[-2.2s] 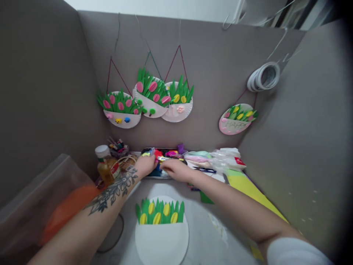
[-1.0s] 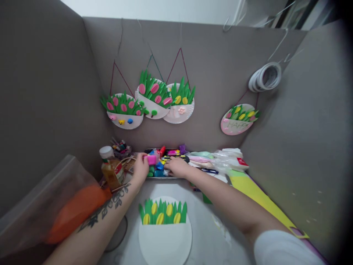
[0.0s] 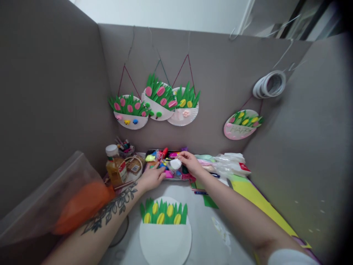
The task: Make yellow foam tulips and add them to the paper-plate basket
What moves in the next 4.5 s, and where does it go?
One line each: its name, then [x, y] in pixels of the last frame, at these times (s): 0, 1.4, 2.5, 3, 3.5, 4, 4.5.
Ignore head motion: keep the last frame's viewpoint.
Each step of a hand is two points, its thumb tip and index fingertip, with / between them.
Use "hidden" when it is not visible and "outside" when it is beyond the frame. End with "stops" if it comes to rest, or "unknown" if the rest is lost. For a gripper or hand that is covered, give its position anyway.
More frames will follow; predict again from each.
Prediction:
yellow foam clay in clear bag: [150, 158] [145, 151] [144, 163] [142, 207] [132, 221] [115, 221] [143, 241]
paper-plate basket with yellow tulips: [165, 230] [165, 230] [165, 230] [163, 231] [165, 237] [167, 185] [170, 189]
white foam clay packet: [175, 164] [153, 164] [153, 164] hidden hidden hidden hidden
left hand: [165, 174]/[167, 169] [142, 149]/[147, 150] [146, 160]/[147, 161] [145, 201]/[147, 194] [136, 215]/[135, 206] [120, 211]/[118, 206] [153, 244]/[154, 224]
right hand: [179, 157]/[179, 157] [164, 197]/[163, 196] [166, 165]/[165, 157] outside/[163, 233] outside/[165, 234] [170, 210]/[167, 186] [164, 236]/[166, 215]

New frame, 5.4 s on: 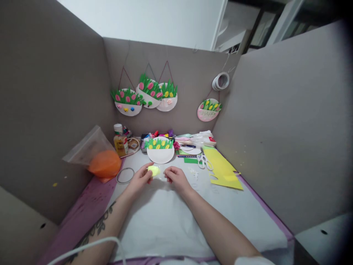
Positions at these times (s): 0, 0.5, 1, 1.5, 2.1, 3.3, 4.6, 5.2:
yellow foam clay in clear bag: [154, 172] [155, 172] [156, 174] [165, 170] [158, 172] [154, 180] [163, 177] [164, 182]
left hand: [153, 170]/[154, 163] [153, 170]/[154, 163] [153, 172]/[156, 165] [163, 179]/[164, 182] [157, 180]/[156, 185] [158, 180]/[159, 182] [165, 180]/[163, 176] [164, 179]/[167, 178]
right hand: [166, 172]/[165, 174] [165, 175]/[163, 177] [165, 176]/[164, 179] [163, 177]/[162, 181] [162, 180]/[162, 183] [162, 178]/[163, 179] [160, 183]/[158, 169] [163, 187]/[155, 174]

